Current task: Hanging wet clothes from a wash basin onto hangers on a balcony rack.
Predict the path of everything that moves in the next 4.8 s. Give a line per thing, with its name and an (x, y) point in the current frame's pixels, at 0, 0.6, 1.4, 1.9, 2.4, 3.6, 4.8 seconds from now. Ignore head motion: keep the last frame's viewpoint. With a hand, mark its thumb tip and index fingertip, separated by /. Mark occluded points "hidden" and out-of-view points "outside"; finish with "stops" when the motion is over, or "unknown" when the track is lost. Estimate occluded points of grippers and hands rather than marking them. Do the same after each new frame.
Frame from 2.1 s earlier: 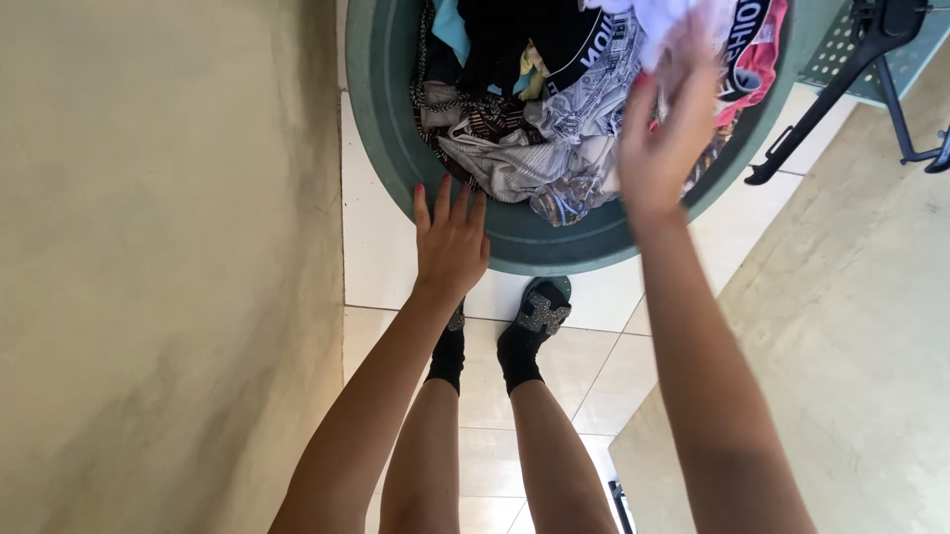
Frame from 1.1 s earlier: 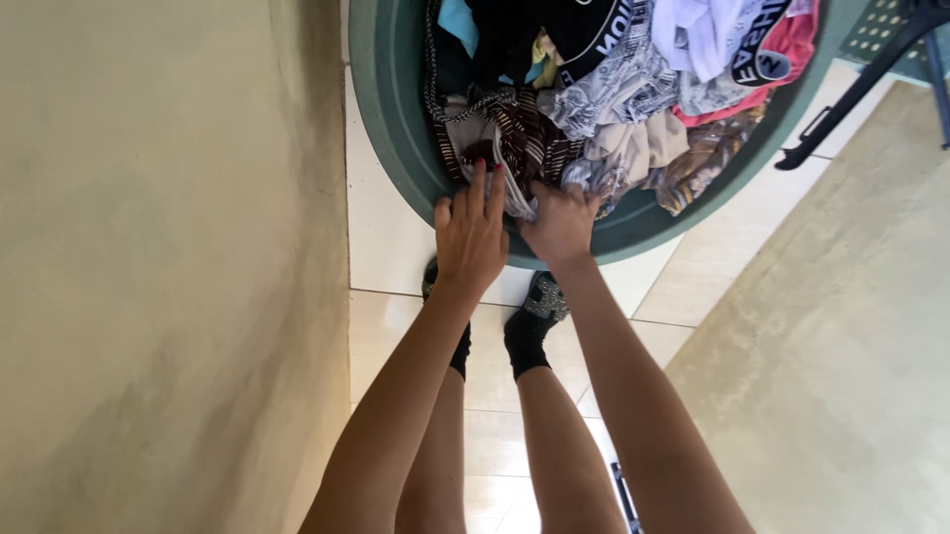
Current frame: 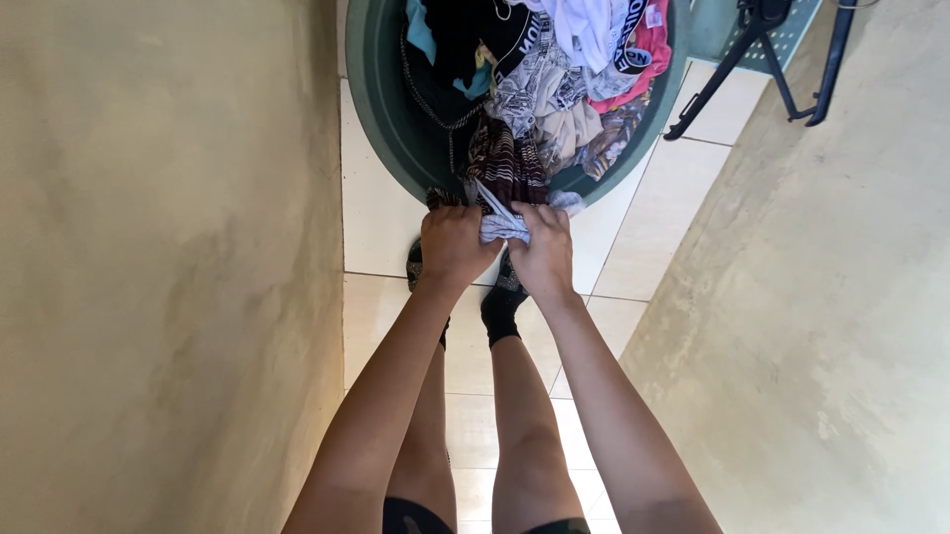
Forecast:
grey shorts with brown striped waistband: (505, 190) (514, 228) (542, 341) (611, 346) (644, 275) (616, 179) (592, 201)
left hand: (497, 240)/(477, 226) (518, 294)/(499, 272) (497, 282)/(472, 209) (470, 291)/(477, 249) (584, 335)/(550, 317) (461, 244)/(472, 186) (386, 222)/(383, 180)
right hand: (517, 238)/(514, 202) (538, 282)/(530, 252) (624, 434)/(584, 413) (721, 408)/(695, 382) (682, 285)/(733, 271) (733, 251)/(743, 204) (736, 268)/(760, 229)

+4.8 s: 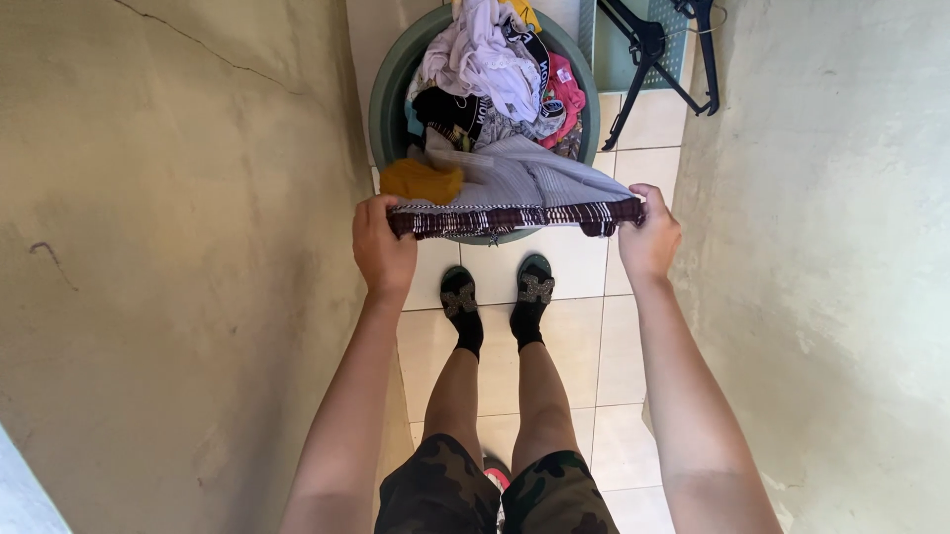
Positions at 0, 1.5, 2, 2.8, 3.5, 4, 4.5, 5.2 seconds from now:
grey shorts with brown striped waistband: (512, 193) (560, 157) (555, 149) (550, 147) (550, 151) (551, 162) (549, 171) (549, 189)
black plastic hanger with metal hook: (647, 42) (647, 42) (647, 42) (649, 45) (669, 53) (667, 70) (671, 74) (693, 92)
left hand: (399, 229)/(391, 204) (540, 150)/(534, 147) (535, 133)/(532, 132) (526, 133)/(526, 129) (524, 140)/(524, 136) (515, 158)/(514, 153) (513, 179)/(512, 174) (510, 200)/(510, 195)
right hand: (630, 218)/(632, 189) (621, 168)/(621, 158) (617, 137)/(624, 129) (611, 128)/(607, 121) (624, 152)/(619, 145) (626, 183)/(620, 173) (640, 204)/(636, 188) (671, 238)/(662, 219)

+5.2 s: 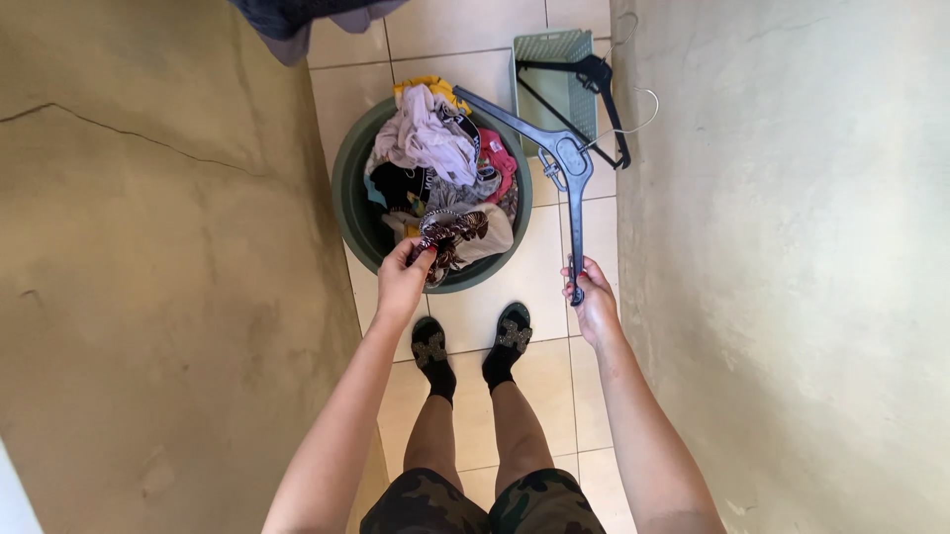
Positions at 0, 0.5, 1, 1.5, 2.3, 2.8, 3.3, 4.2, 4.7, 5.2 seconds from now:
grey shorts with brown striped waistband: (463, 237) (460, 248) (425, 277) (349, 315) outside outside outside outside outside hidden
black plastic hanger with metal hook: (570, 156) (591, 169) (597, 194) (592, 202) (600, 193) (570, 273) hidden hidden hidden hidden
left hand: (431, 248)/(433, 245) (422, 256)/(426, 262) (387, 280)/(395, 265) (293, 306)/(309, 276) outside unknown
right hand: (579, 272)/(570, 256) (612, 280)/(592, 285) (633, 287)/(603, 315) (639, 292)/(604, 333) (723, 297)/(674, 325) (942, 311)/(806, 331) outside (662, 361)/(611, 282) outside unknown

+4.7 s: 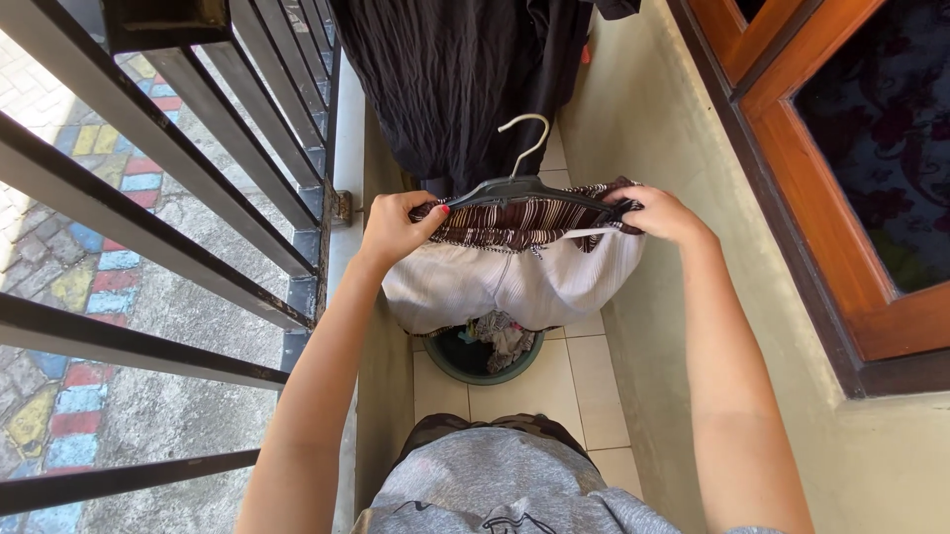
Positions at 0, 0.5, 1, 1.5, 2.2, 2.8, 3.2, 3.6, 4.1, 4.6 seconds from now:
grey shorts with brown striped waistband: (512, 267) (510, 258) (515, 264) (511, 248) (515, 206) (508, 150) (508, 108) (516, 61) outside outside
black plastic hanger with metal hook: (514, 190) (506, 178) (523, 173) (514, 140) (527, 32) outside outside outside outside outside
left hand: (443, 207)/(435, 201) (440, 205)/(436, 205) (461, 197)/(448, 193) (446, 195)/(430, 156) (455, 156)/(424, 89) (447, 96)/(409, 16) (434, 18)/outside outside outside outside
right hand: (628, 222)/(609, 201) (597, 198)/(594, 173) (623, 198)/(623, 191) (629, 167)/(631, 161) (669, 90)/(668, 85) (685, 1)/outside outside outside outside outside

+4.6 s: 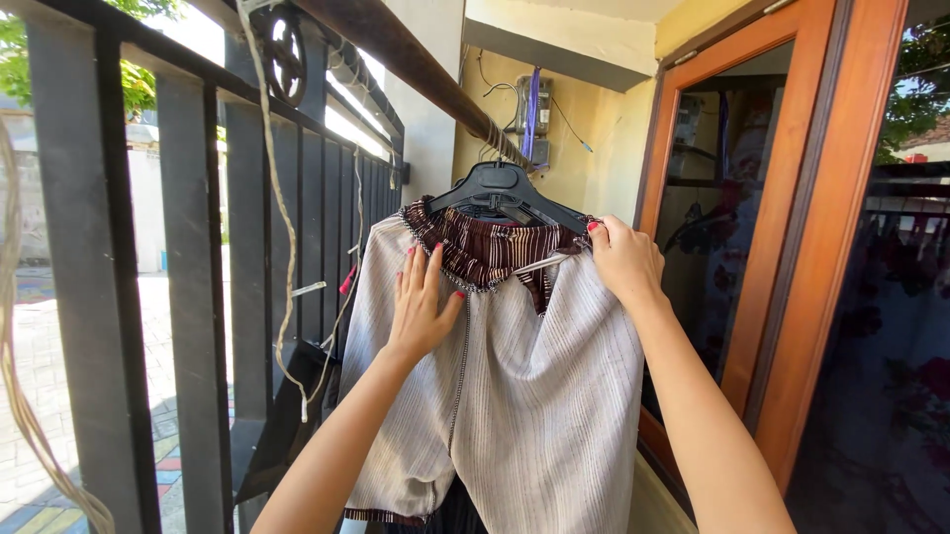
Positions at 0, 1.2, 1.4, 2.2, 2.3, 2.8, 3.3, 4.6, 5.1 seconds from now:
grey shorts with brown striped waistband: (497, 371) (472, 352) (471, 350) (465, 370) stops
black plastic hanger with metal hook: (496, 179) (463, 185) (460, 184) (451, 190) stops
left hand: (459, 295)/(435, 244) (443, 279)/(425, 235) (448, 274)/(428, 230) (478, 267)/(457, 216) (486, 270)/(465, 217) (540, 289)/(516, 228) (606, 341)/(580, 268) (612, 483)/(587, 411) (593, 524)/(574, 456)
right hand: (595, 224)/(600, 228) (561, 218)/(568, 206) (571, 217)/(577, 203) (614, 218)/(619, 197) (624, 219)/(627, 198) (693, 240)/(692, 213) (775, 293)/(761, 262) (722, 449)/(703, 416) (678, 489)/(665, 456)

